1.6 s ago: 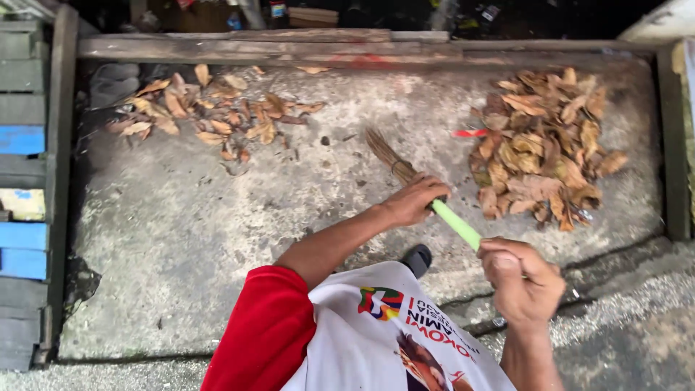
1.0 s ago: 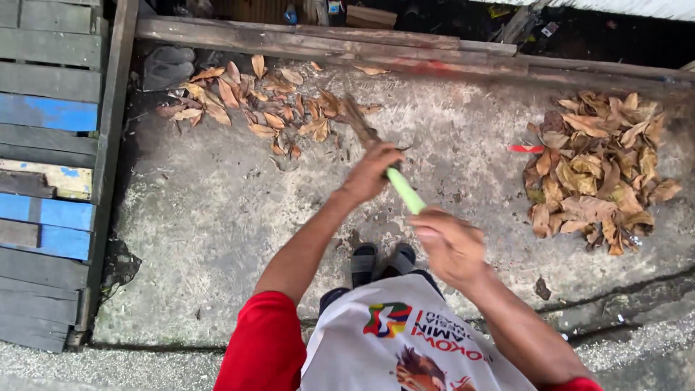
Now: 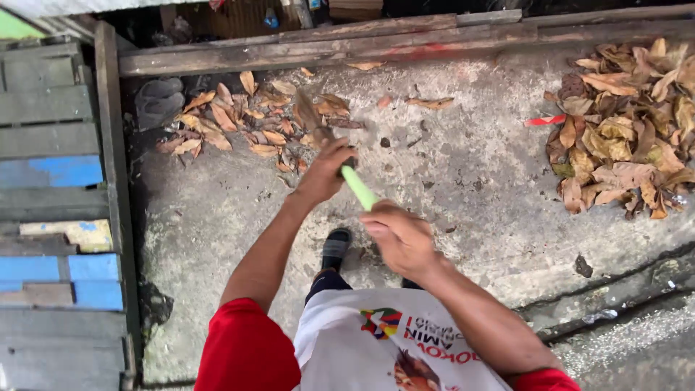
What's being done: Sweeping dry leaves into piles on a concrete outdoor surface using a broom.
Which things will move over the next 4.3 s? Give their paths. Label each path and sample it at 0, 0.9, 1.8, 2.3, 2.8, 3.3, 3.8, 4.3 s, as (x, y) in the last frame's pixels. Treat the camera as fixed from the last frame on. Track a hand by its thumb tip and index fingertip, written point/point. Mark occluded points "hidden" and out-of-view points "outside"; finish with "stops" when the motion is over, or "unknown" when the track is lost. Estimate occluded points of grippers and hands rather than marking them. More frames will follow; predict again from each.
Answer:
stick broom with green handle: (346, 171) (359, 198) (399, 237) (502, 269) (540, 280) (454, 231) (522, 250) (455, 164)
left hand: (348, 174)/(358, 155) (362, 207)/(373, 190) (395, 244)/(413, 231) (486, 252)/(502, 265) (527, 275)/(537, 282) (436, 237)/(455, 225) (503, 245)/(532, 242) (448, 169)/(469, 159)
right hand: (367, 221)/(358, 216) (381, 246)/(372, 242) (448, 287)/(436, 280) outside (628, 389)/(610, 377) (529, 299)/(515, 290) outside/(611, 379) (488, 218)/(476, 214)

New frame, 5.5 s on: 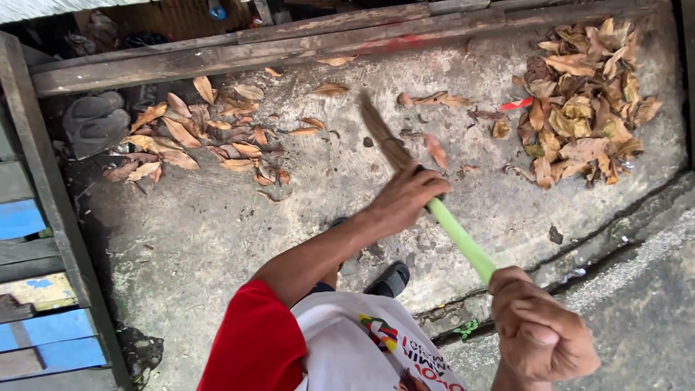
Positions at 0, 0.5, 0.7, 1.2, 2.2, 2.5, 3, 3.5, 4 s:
stick broom with green handle: (431, 201) (430, 196) (438, 196) (371, 202) (470, 224) (489, 228) (529, 250) (485, 214) (490, 188)
left hand: (424, 191)/(446, 191) (426, 195)/(439, 184) (431, 195)/(453, 181) (367, 205)/(381, 190) (447, 219)/(464, 214) (456, 220)/(481, 211) (498, 246)/(521, 241) (451, 202)/(471, 199) (464, 186)/(483, 180)
right hand: (537, 331)/(516, 321) (493, 258)/(475, 249) (535, 288)/(510, 275) (417, 239)/(407, 235) (549, 289)/(530, 282) (590, 333)/(573, 318) (624, 327)/(606, 318) (619, 327)/(596, 311) (559, 242)/(545, 237)

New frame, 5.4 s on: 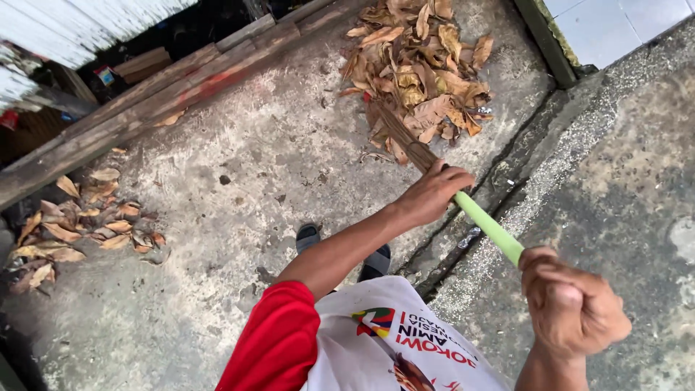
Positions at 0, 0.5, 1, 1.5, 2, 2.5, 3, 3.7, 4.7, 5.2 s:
stick broom with green handle: (457, 195) (430, 195) (468, 222) (447, 181) (411, 223) (443, 214) (408, 189) (321, 242) (167, 360) (179, 308)
large pile of dry leaves: (416, 74) (420, 70) (424, 67) (419, 86) (424, 102) (417, 102) (425, 104) (394, 120) stops
small loose cluster of dry leaves: (81, 226) (81, 226) (81, 226) (81, 226) (81, 226) (81, 226) (81, 226) (81, 226) (81, 226) (5, 334)
left hand: (439, 189)/(471, 184) (426, 197)/(441, 189) (451, 211)/(477, 213) (435, 183)/(456, 172) (394, 222)/(415, 210) (427, 205)/(453, 200) (403, 188)/(417, 175) (334, 235)/(334, 218) (212, 323)/(195, 314) (221, 278)/(211, 264)
right hand: (560, 282)/(543, 280) (441, 236)/(442, 235) (570, 334)/(552, 317) (507, 228)/(495, 227) (502, 277)/(489, 278) (570, 295)/(554, 291) (436, 243)/(430, 238) (378, 273)/(372, 273) outside (160, 314)/(145, 311)

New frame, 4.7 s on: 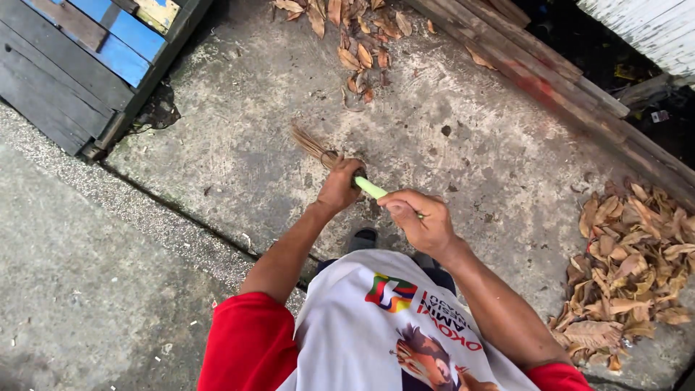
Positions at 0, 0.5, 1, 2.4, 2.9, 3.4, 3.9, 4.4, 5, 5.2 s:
stick broom with green handle: (358, 180) (420, 174) (386, 151) (425, 146) (469, 193) (421, 170) (513, 220) (461, 199) (424, 186) (456, 231)
small loose cluster of dry leaves: (350, 27) (323, 26) (337, 24) (382, 31) (395, 20) (408, 15) (408, 15) (408, 25) stops
left hand: (358, 186)/(365, 169) (413, 179)/(427, 166) (382, 162)/(392, 151) (420, 161)/(438, 148) (463, 204)/(470, 204) (408, 183)/(425, 177) (491, 226)/(513, 230) (441, 206)/(459, 206) (403, 198)/(425, 191) (439, 240)/(459, 237)
right hand: (393, 202)/(381, 201) (530, 206)/(521, 189) (432, 165)/(425, 153) (495, 197)/(494, 186) (532, 239)/(546, 233) (448, 204)/(460, 196) (623, 324)/(634, 323) (507, 236)/(513, 235) (478, 232)/(485, 230) (500, 280)/(507, 279)

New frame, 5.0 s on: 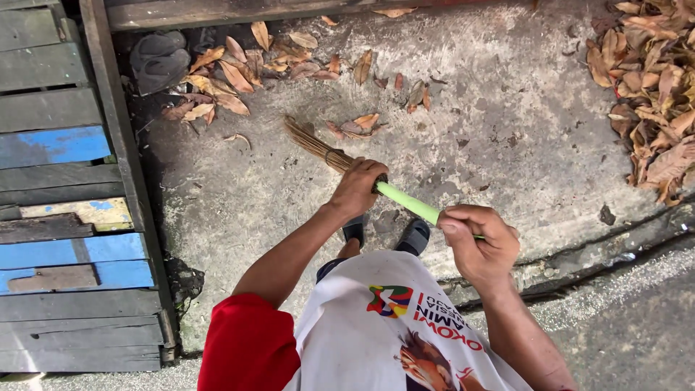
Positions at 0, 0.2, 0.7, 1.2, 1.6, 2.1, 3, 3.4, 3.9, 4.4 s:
stick broom with green handle: (379, 186) (436, 197) (418, 195) (514, 190) (472, 202) (578, 216) (506, 190) (463, 179) (516, 180) (578, 201)
left hand: (375, 193)/(388, 174) (432, 201)/(446, 187) (409, 196)/(421, 191) (497, 187)/(512, 178) (458, 204)/(470, 183) (547, 212)/(578, 200) (484, 186)/(501, 180) (450, 185)/(463, 167) (479, 178)/(497, 164) (553, 198)/(565, 195)
right hand: (445, 218)/(449, 211) (498, 233)/(503, 228) (513, 244)/(525, 234) (645, 240)/(658, 237) (588, 239)/(595, 232) outside (667, 287)/(662, 283) (509, 228)/(510, 226) (619, 268)/(621, 266) (684, 265)/(689, 267)

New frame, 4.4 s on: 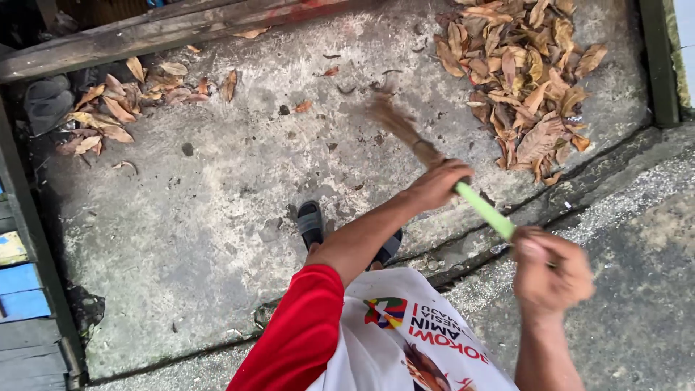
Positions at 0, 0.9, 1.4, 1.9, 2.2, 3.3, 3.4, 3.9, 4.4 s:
stick broom with green handle: (458, 187) (419, 183) (345, 152) (458, 158) (448, 161) (378, 169) (373, 169) (227, 176) (218, 160)
left hand: (460, 189)/(467, 185) (423, 188)/(431, 182) (346, 162)/(360, 146) (448, 167)/(464, 158) (435, 177)/(452, 162) (387, 172)/(393, 166) (392, 171)/(396, 167) (270, 174)/(258, 152) (277, 159)/(265, 136)
right hand: (527, 237)/(531, 238) (456, 233)/(463, 230) (369, 207)/(365, 205) (494, 207)/(495, 206) (490, 229)/(493, 228) (396, 203)/(393, 193) (390, 212)/(388, 198) (220, 190)/(215, 187) (175, 194)/(180, 186)

